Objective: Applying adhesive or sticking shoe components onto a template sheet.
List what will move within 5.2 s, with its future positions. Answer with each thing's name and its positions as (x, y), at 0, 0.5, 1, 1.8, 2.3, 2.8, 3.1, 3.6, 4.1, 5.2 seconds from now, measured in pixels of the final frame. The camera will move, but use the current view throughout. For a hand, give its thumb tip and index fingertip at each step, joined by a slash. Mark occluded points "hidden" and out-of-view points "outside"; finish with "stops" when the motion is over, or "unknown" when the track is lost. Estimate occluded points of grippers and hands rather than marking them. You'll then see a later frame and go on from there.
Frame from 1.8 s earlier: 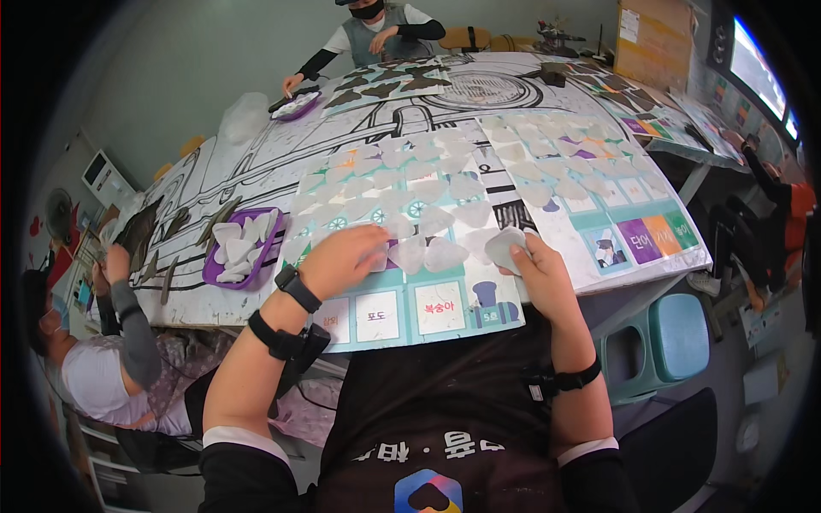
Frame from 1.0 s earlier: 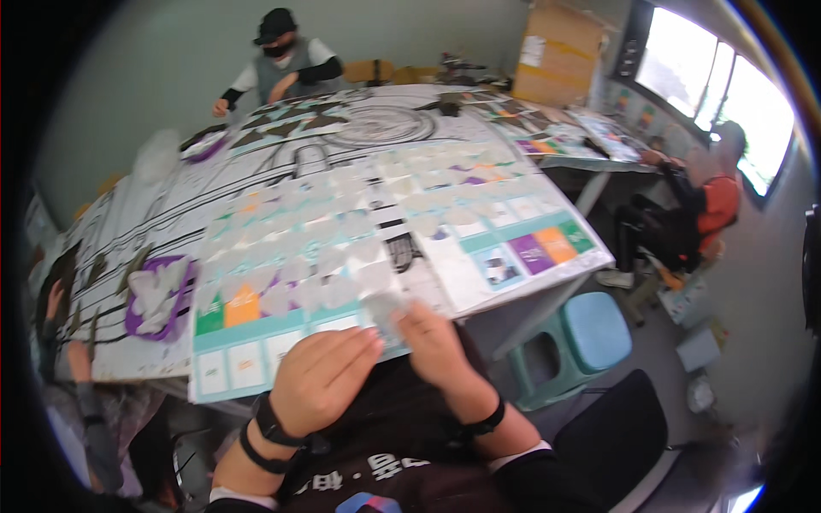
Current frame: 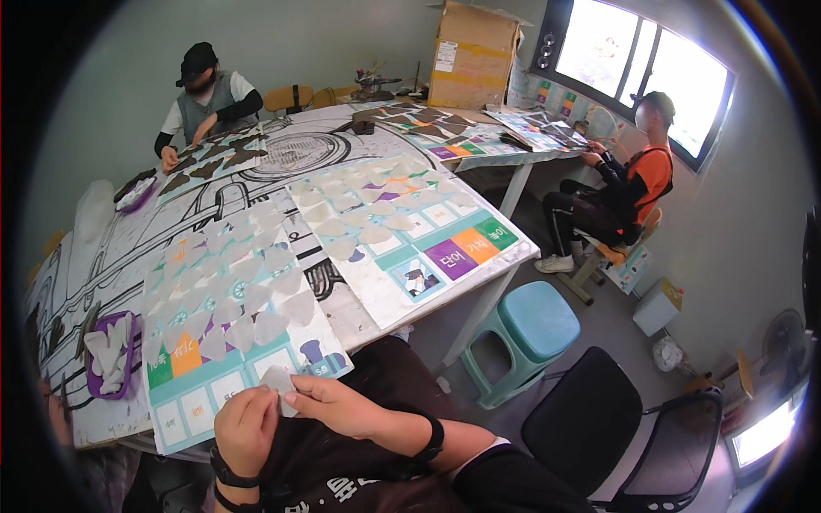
stack of pale gray shoe patches: (281, 387) (288, 394) (288, 394) (309, 374) (337, 318) (337, 318) (338, 318) (337, 318) (288, 394) (298, 387)
pale gray shoe patch: hidden hidden hidden (255, 406) (189, 362) (192, 356) (191, 354) (190, 357) (184, 359) (184, 359)
left hand: (269, 404)/(268, 396) (277, 406)/(271, 396) (277, 407)/(271, 397) (239, 406)/(236, 398) (185, 359)/(185, 357) (191, 356)/(187, 342) (189, 354)/(185, 339) (199, 399)/(196, 367) (279, 416)/(280, 394) (229, 419)/(225, 410)
right hand: (287, 392)/(271, 394) (298, 402)/(279, 392) (298, 403)/(280, 387) (314, 375)/(305, 364) (341, 316)/(335, 305) (341, 315)/(334, 305) (341, 315)/(335, 307) (341, 315)/(335, 307) (300, 398)/(282, 395) (307, 386)/(295, 385)

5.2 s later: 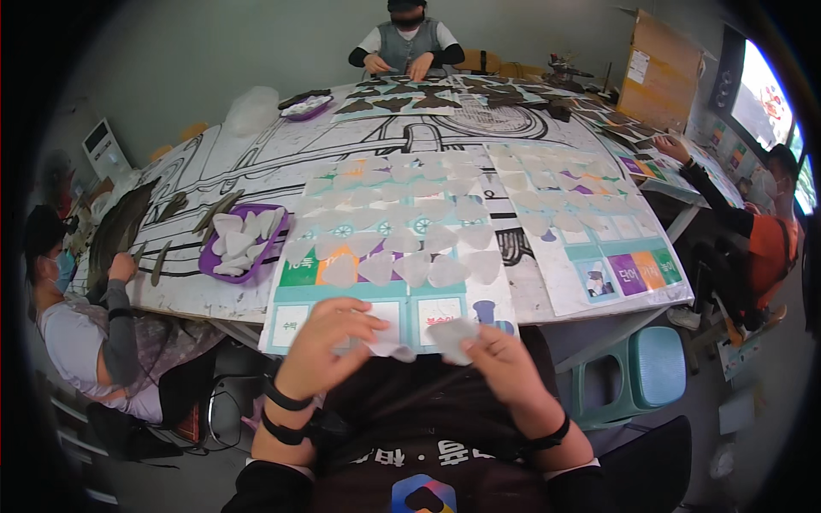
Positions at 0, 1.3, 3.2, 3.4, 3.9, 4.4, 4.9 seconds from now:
stack of pale gray shoe patches: (453, 340) (521, 277) (424, 374) (421, 389) (531, 271) stops
pale gray shoe patch: (389, 344) (306, 275) stops
pale gray shoe patch: hidden hidden hidden hidden (281, 305) (278, 283) (280, 283)
left hand: (370, 347)/(373, 337) (294, 276)/(299, 263) (410, 381)/(417, 366) (401, 397)/(430, 383) (276, 295)/(280, 286) (272, 278)/(273, 277) (277, 279)/(272, 262)
right hand: (464, 342)/(450, 337) (529, 276)/(520, 265) (430, 382)/(427, 378) (423, 386)/(421, 384) (544, 271)/(541, 270) (541, 270)/(536, 270) unknown

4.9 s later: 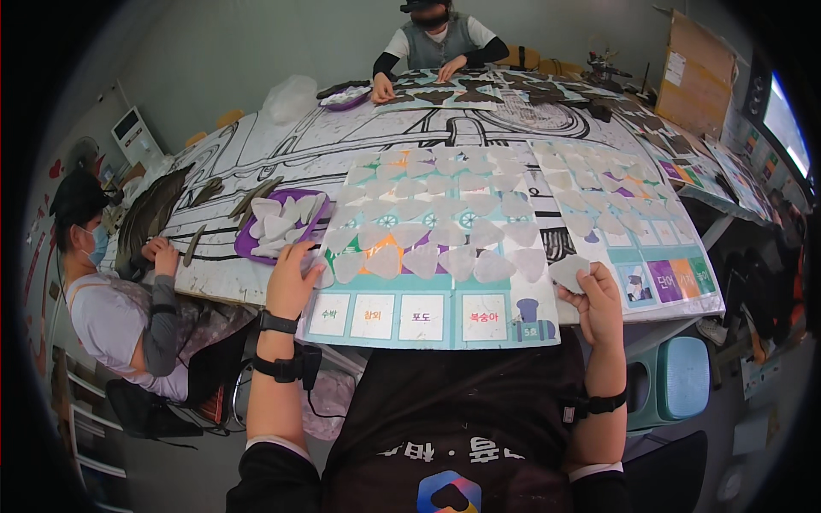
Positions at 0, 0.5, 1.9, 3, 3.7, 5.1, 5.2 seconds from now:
stack of pale gray shoe patches: (571, 274) (572, 276) (534, 314) (529, 332) (536, 343) hidden hidden
left hand: (317, 266)/(312, 249) (303, 310)/(304, 292) (525, 330)/(532, 315) (507, 339)/(510, 330) (505, 370)/(513, 361) (529, 324)/(527, 316) (529, 324)/(527, 316)

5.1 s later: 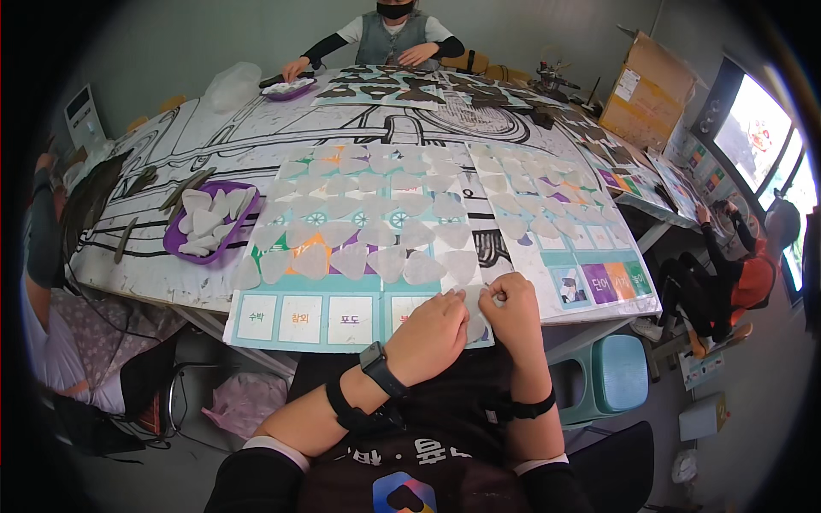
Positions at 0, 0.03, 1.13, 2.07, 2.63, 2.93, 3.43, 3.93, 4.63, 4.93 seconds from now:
pale gray shoe patch: hidden hidden (410, 347) (435, 317) (439, 302) (431, 312) (432, 307) (443, 307) (426, 306) (426, 306)
left hand: (462, 326)/(460, 318) (462, 326)/(460, 318) (388, 346)/(390, 339) (422, 319)/(415, 301) (429, 293)/(433, 284) (421, 302)/(424, 291) (420, 296)/(428, 285) (420, 307)/(433, 291) (420, 359)/(413, 300) (376, 414)/(387, 385)
right hand: (484, 296)/(493, 298) (484, 296)/(493, 298) (427, 382)/(428, 342) (453, 318)/(458, 316) (461, 293)/(469, 297) (453, 307)/(461, 306) (452, 308)/(460, 308) (453, 303)/(466, 294) stops

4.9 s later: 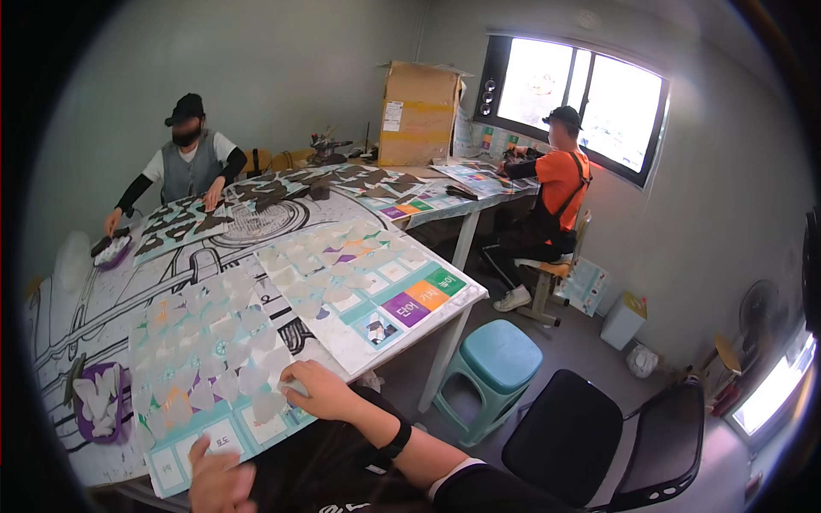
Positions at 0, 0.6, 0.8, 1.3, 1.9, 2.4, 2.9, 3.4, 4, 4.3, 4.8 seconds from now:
right hand: (288, 392)/(289, 380) (290, 384)/(289, 374) (290, 386)/(290, 375) (292, 386)/(291, 376) (291, 387)/(290, 377) (338, 509)/(275, 477) outside/(298, 472) (310, 470)/(274, 413) (309, 467)/(275, 415) (330, 425)/(316, 388) (282, 439)/(266, 391)

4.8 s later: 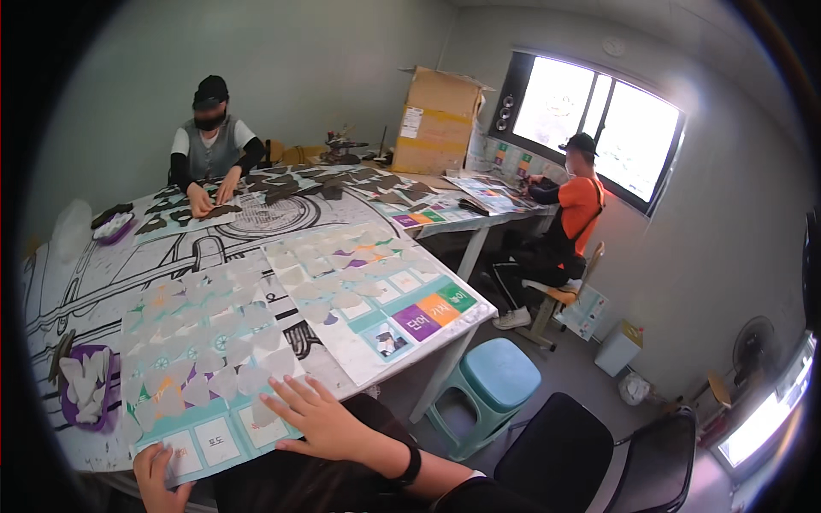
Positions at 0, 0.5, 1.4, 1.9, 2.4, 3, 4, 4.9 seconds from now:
stack of pale gray shoe patches: hidden hidden hidden hidden (85, 404) (95, 401) (231, 421) (252, 437)
left hand: (187, 487)/(166, 456) (191, 480)/(170, 455) (196, 480)/(174, 451) (197, 479)/(176, 451) (93, 406)/(82, 389) (98, 407)/(93, 399) (232, 438)/(227, 422) (241, 452)/(242, 439)
right hand: (282, 445)/(270, 394) (296, 444)/(286, 411) (304, 417)/(301, 412) (308, 417)/(305, 412) (351, 418)/(350, 400) (332, 424)/(329, 419) (245, 417)/(226, 414) (249, 434)/(239, 431)

